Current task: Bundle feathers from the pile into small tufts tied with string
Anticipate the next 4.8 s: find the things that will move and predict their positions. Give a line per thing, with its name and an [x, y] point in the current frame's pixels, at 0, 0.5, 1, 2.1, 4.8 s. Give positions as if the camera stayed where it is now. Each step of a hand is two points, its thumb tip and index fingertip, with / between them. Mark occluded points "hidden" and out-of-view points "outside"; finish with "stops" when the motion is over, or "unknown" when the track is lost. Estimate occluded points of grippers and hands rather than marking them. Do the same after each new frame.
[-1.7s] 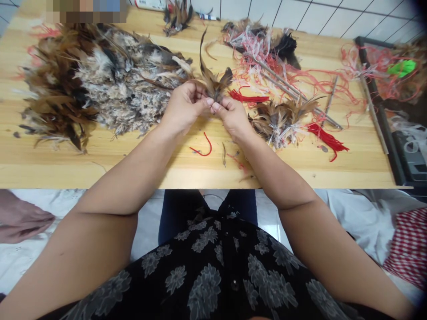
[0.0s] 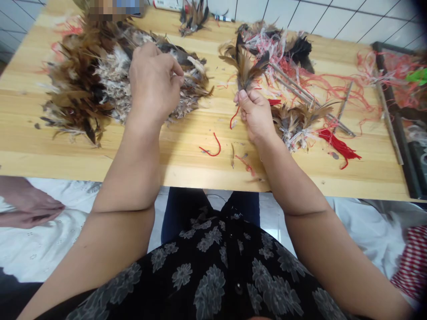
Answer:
small tuft of brown feathers: [244, 69] [242, 71] [240, 72] [225, 83] [227, 83]
single brown feather: hidden [165, 78] [169, 76] [206, 75] hidden
short red string: [216, 153] [216, 153] [216, 153] [216, 153] [225, 112]
left hand: [180, 87]/[182, 80] [155, 68]/[161, 72] [156, 72]/[159, 73] [231, 107]/[212, 103] [213, 92]/[208, 90]

